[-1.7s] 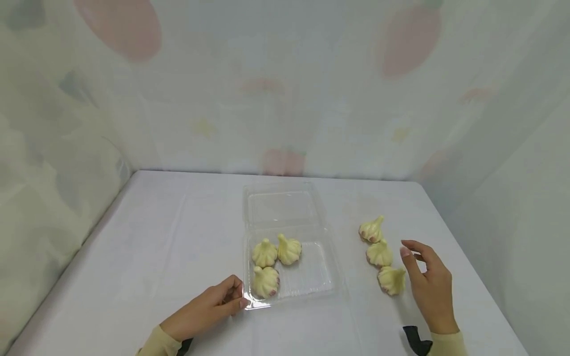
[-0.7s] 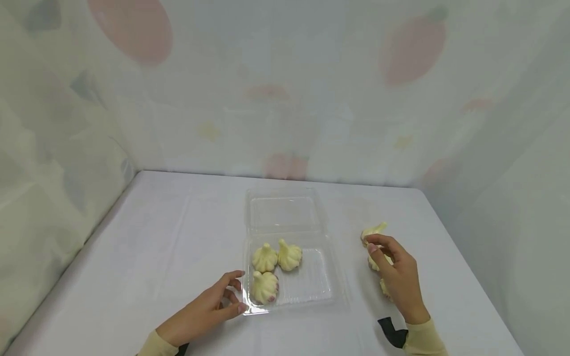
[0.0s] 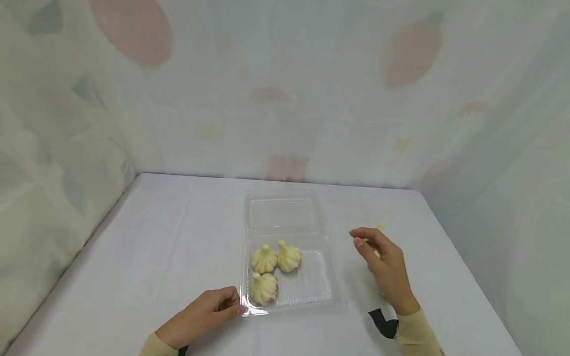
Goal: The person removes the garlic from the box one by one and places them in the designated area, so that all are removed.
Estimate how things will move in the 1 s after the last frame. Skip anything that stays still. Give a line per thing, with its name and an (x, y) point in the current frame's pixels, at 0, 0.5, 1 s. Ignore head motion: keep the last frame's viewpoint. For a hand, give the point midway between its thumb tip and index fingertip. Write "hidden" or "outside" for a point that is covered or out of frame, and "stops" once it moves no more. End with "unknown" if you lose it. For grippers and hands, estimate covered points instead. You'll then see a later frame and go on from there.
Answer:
right hand: (349, 238) (337, 231) (320, 226)

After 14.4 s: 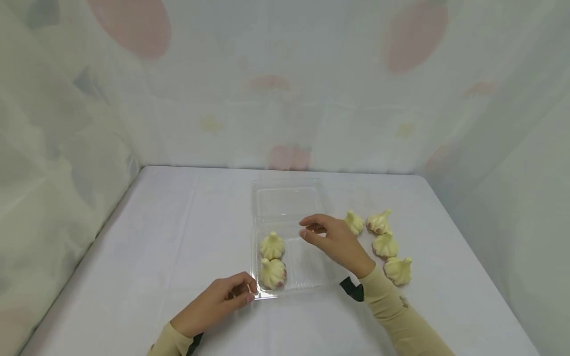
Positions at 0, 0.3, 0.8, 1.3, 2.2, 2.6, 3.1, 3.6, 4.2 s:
purple-tinged garlic bulb: (273, 273) (273, 273) (273, 273) (273, 273) (271, 274) (272, 274) (277, 271) (288, 263) (300, 253)
right hand: (293, 230) (285, 237) (276, 248) (269, 258) (263, 270) (261, 272) (266, 267) (280, 255) (294, 245)

